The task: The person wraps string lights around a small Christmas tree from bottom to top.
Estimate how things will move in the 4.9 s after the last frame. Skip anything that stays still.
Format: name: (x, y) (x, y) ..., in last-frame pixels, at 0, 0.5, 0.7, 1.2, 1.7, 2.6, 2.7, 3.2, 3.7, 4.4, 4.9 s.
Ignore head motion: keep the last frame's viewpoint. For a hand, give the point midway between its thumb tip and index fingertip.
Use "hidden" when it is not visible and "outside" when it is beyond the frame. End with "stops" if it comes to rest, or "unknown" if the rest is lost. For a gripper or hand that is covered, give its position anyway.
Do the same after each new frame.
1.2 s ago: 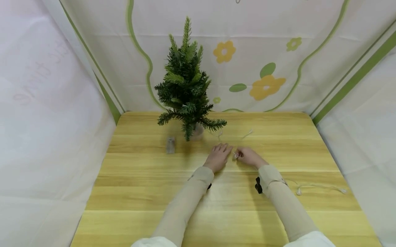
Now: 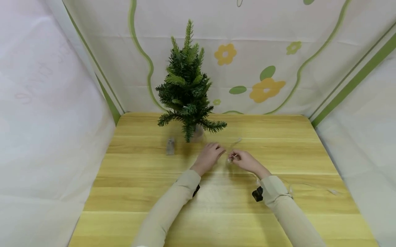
string lights with clear bulbs: (230, 158) (226, 156) (226, 154) (244, 150) (235, 136) (228, 134) (227, 132) (232, 114) (220, 109) (224, 104) (211, 107)
left hand: (226, 153) (222, 152) (219, 151) (212, 151) (226, 145) (223, 132) (219, 129) (196, 125) (213, 121) (210, 106) (198, 104)
right hand: (231, 160) (229, 160) (227, 159) (245, 149) (236, 138) (231, 138) (233, 140) (249, 120) (233, 94) (230, 94) (222, 117)

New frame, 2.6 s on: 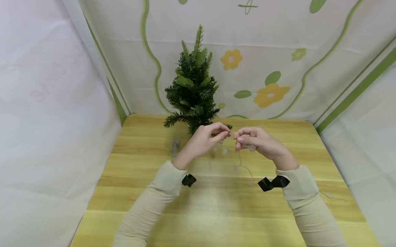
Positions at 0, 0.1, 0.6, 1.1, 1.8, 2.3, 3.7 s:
string lights with clear bulbs: (234, 136) (233, 133) (239, 116) (228, 111) (232, 106) (219, 108) (219, 92)
left hand: (229, 134) (225, 130) (203, 126) (220, 123) (218, 108) (207, 105) (162, 92)
right hand: (237, 140) (240, 141) (256, 122) (241, 96) (239, 95) (230, 117) (268, 98)

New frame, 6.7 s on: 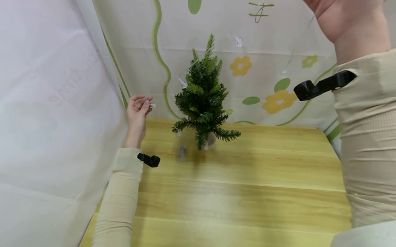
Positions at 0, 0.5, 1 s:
string lights with clear bulbs: (237, 41) (230, 41) (207, 39)

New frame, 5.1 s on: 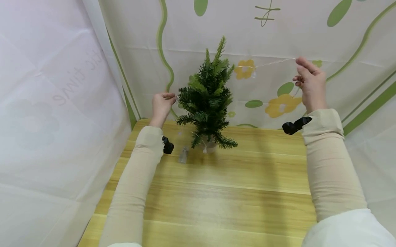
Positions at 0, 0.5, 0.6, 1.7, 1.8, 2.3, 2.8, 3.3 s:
string lights with clear bulbs: (252, 69) (249, 73) (248, 76) (248, 84) (246, 84) (237, 90) (221, 94) (223, 91)
left hand: (176, 95) (176, 99) (177, 102) (158, 83) (159, 81) (191, 81) (218, 93) (217, 90)
right hand: (300, 59) (310, 64) (311, 68) (269, 81) (265, 80) (247, 82) (231, 88) (232, 93)

